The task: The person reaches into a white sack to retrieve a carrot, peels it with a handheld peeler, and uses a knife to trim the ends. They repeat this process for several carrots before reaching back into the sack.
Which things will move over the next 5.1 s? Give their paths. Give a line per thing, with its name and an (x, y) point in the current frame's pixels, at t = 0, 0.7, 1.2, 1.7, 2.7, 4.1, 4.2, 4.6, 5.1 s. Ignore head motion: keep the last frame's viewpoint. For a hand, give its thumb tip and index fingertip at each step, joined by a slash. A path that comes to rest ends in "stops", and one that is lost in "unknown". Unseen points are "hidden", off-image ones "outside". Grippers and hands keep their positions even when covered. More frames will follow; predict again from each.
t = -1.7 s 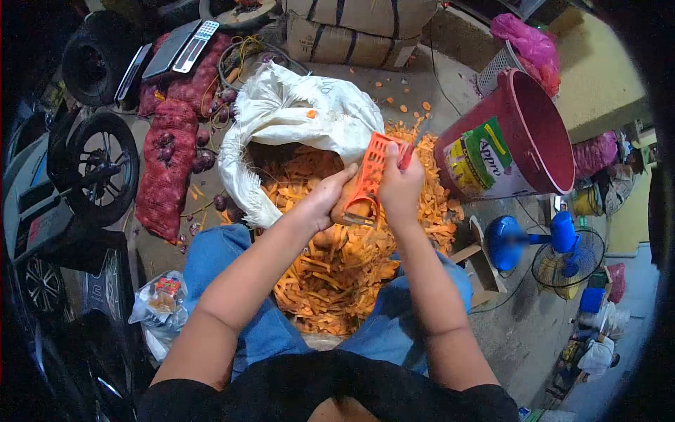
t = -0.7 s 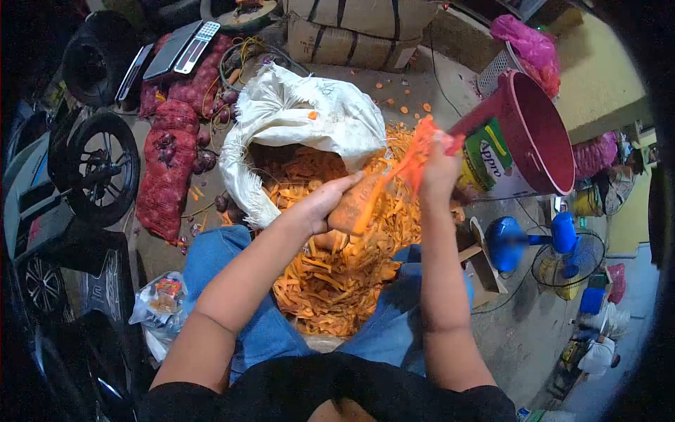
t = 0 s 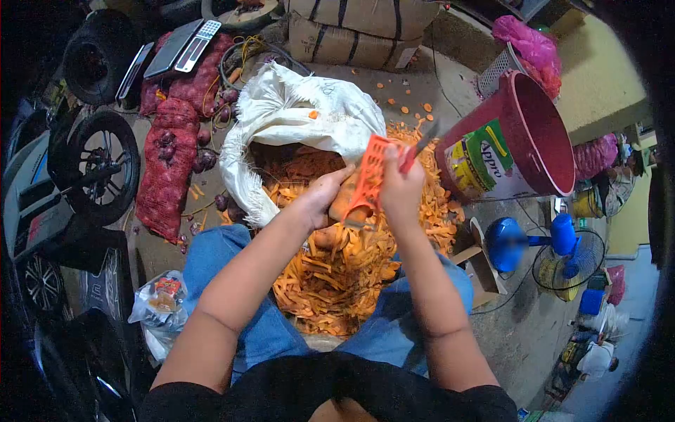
orange plastic peeler: (368, 179) (377, 173) (378, 170) (370, 174) (410, 152) (416, 157) (410, 157) (389, 164) (356, 182)
red-handled knife: (416, 150) (419, 151) (425, 145) (422, 147) (447, 142) (456, 148) (451, 145) (428, 148) (405, 157)
thick carrot: (347, 197) (358, 214) (351, 196) (350, 191) (363, 226) (361, 221) (353, 204) (358, 218) (343, 197)
left hand: (356, 168)/(373, 180) (364, 176)/(379, 187) (348, 164)/(366, 173) (344, 164)/(365, 172) (365, 192)/(379, 200) (362, 186)/(378, 204) (350, 172)/(367, 186) (358, 183)/(373, 198) (343, 164)/(362, 172)
right hand: (397, 145)/(391, 156) (402, 144)/(398, 152) (402, 140)/(395, 150) (398, 143)/(387, 150) (433, 135)/(427, 145) (437, 140)/(427, 154) (431, 139)/(421, 151) (415, 139)/(407, 150) (383, 151)/(379, 162)

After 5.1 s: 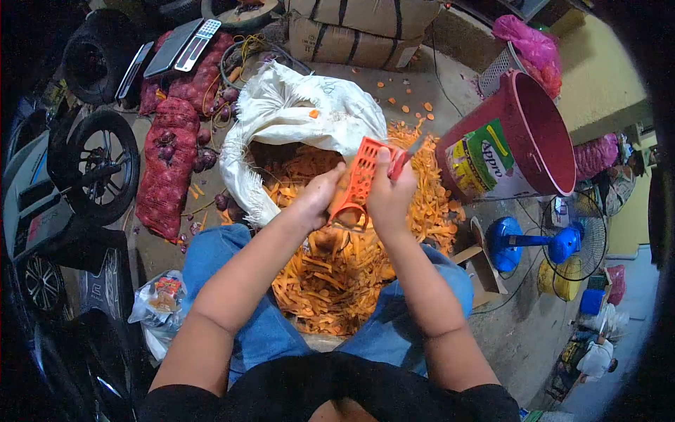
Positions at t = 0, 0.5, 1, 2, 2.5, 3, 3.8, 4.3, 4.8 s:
orange plastic peeler: (358, 181) (397, 161) (427, 155) (368, 179) (365, 181) (402, 157) (369, 179) (368, 180) (384, 167)
red-handled knife: (406, 156) (445, 145) (467, 149) (411, 153) (408, 153) (449, 142) (414, 153) (413, 154) (432, 147)
thick carrot: (344, 196) (351, 193) (366, 226) (352, 198) (347, 195) (353, 195) (351, 205) (349, 198) (354, 196)
left hand: (343, 164)/(363, 172) (348, 165)/(368, 175) (372, 195)/(383, 207) (352, 165)/(372, 176) (350, 164)/(369, 173) (350, 167)/(366, 180) (356, 173)/(376, 186) (354, 167)/(374, 177) (354, 169)/(372, 183)
right hand: (384, 150)/(381, 161) (421, 138)/(413, 152) (448, 146)/(439, 152) (394, 147)/(386, 156) (393, 148)/(388, 156) (426, 138)/(418, 147) (396, 147)/(391, 155) (399, 146)/(392, 155) (411, 141)/(402, 148)

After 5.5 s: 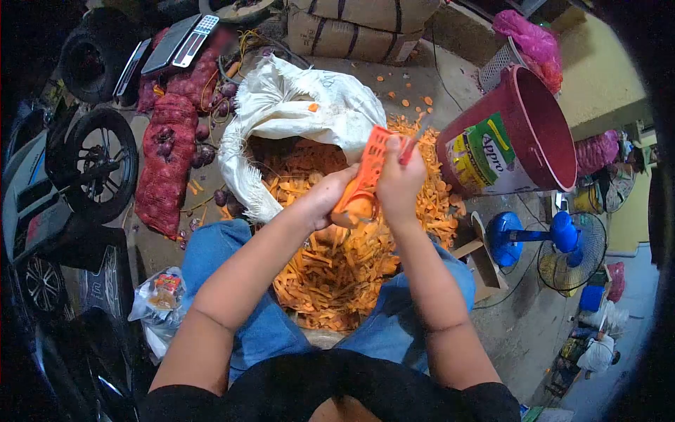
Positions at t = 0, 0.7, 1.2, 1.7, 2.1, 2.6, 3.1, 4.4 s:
orange plastic peeler: (368, 172) (407, 148) (380, 162) (363, 172) (410, 147) (384, 195) (378, 209) (363, 204)
red-handled knife: (411, 145) (450, 134) (423, 143) (407, 140) (457, 132) (381, 160) (373, 173) (358, 162)
thick carrot: (352, 204) (361, 206) (353, 205) (350, 197) (352, 188) (342, 164) (353, 169) (326, 162)
left hand: (360, 166)/(378, 180) (366, 174)/(379, 193) (358, 165)/(375, 178) (354, 162)/(372, 167) (353, 160)/(366, 174) (349, 183)/(343, 155) (357, 185)/(352, 154) (331, 182)/(327, 148)
right hand: (399, 137)/(393, 145) (437, 126)/(428, 131) (408, 131)/(400, 141) (386, 139)/(380, 148) (437, 124)/(428, 134) (389, 174)/(393, 171) (379, 183)/(384, 179) (358, 176)/(370, 174)

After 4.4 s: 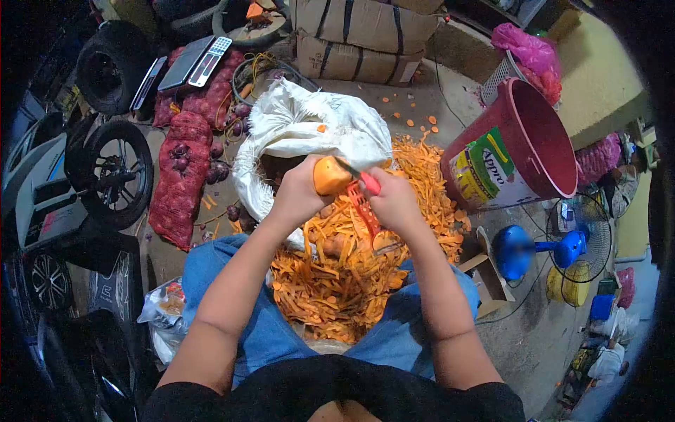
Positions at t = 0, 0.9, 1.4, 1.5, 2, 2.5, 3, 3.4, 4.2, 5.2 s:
orange plastic peeler: (365, 213) (375, 227) (364, 223) (366, 224) (364, 242) (501, 187) (526, 201) (509, 188) (454, 174) (436, 176)
red-handled knife: (360, 175) (363, 196) (364, 187) (366, 189) (462, 180) (546, 174) (569, 201) (550, 181) (484, 148) (460, 150)
thick carrot: (331, 175) (346, 181) (341, 181) (340, 184) (360, 208) (345, 246) (566, 144) hidden hidden hidden
left hand: (336, 193)/(331, 163) (341, 195)/(338, 160) (333, 195)/(330, 161) (336, 197)/(333, 164) (357, 222)/(360, 186) (332, 248)/(337, 238) (532, 112)/(543, 104) (316, 195)/(311, 194) (276, 168)/(269, 165) (279, 182)/(277, 183)
right hand: (360, 187)/(371, 186) (365, 200)/(378, 196) (358, 197)/(371, 196) (357, 197)/(369, 195) (354, 210)/(354, 204) (527, 165)/(521, 166) (550, 186)/(543, 182) (529, 170)/(523, 168) (466, 148)/(463, 152) (445, 151)/(444, 155)

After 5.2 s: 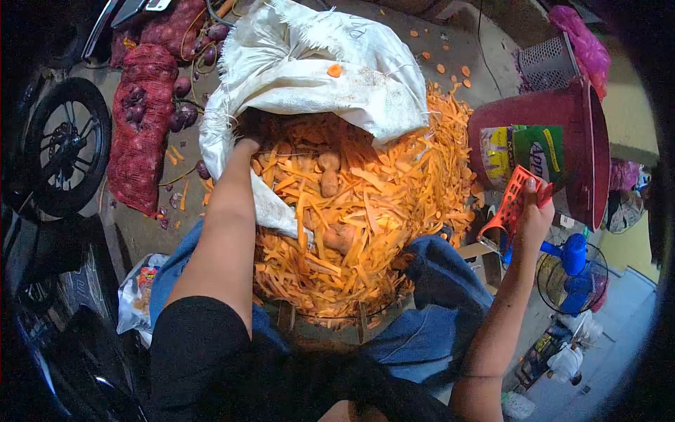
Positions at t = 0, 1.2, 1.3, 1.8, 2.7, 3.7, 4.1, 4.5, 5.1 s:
orange plastic peeler: (509, 206) (502, 210) (507, 209) (520, 226) (519, 239) (485, 221) (503, 221) (515, 192) (510, 192)
red-handled knife: (553, 188) (542, 187) (547, 188) (560, 201) (566, 219) (538, 212) (560, 216) (557, 192) (552, 192)
thick tapered carrot: hidden hidden hidden (286, 151) (459, 261) (440, 264) (437, 251) (442, 306) (442, 300)
left hand: (264, 129)/(261, 129) (266, 129)/(252, 120) (266, 131)/(248, 123) (288, 141)/(285, 135) (492, 258)/(487, 228) (452, 228)/(465, 240) (440, 216)/(460, 233) (466, 275)/(460, 281) (461, 260)/(460, 279)
right hand: (533, 179)/(527, 179) (523, 180)/(517, 180) (529, 180)/(522, 178) (547, 199)/(538, 198) (553, 209)/(542, 216) (528, 198)/(508, 206) (550, 200)/(527, 202) (550, 182)/(534, 185) (545, 182)/(532, 185)

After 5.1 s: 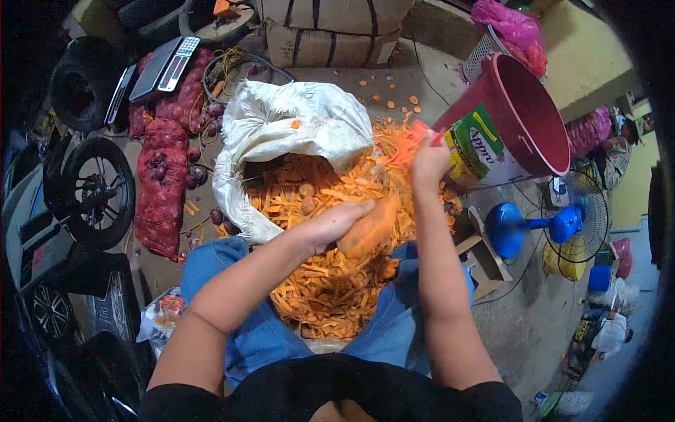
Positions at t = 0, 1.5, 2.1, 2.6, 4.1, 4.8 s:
orange plastic peeler: (407, 150) (371, 163) (361, 174) (398, 152) (410, 148) (415, 148)
red-handled knife: (442, 135) (418, 143) (409, 143) (444, 136) (445, 135) (457, 137)
thick tapered carrot: (369, 228) (349, 192) (348, 203) (352, 199) (363, 216) (354, 204)
left hand: (365, 190)/(379, 211) (345, 169)/(364, 176) (347, 168)/(366, 176) (353, 175)/(370, 189) (359, 184)/(375, 194) (354, 177)/(371, 190)
right hand: (429, 130)/(425, 139) (401, 132)/(393, 144) (397, 138)/(391, 145) (423, 127)/(415, 138) (434, 129)/(430, 139) (441, 130)/(434, 139)

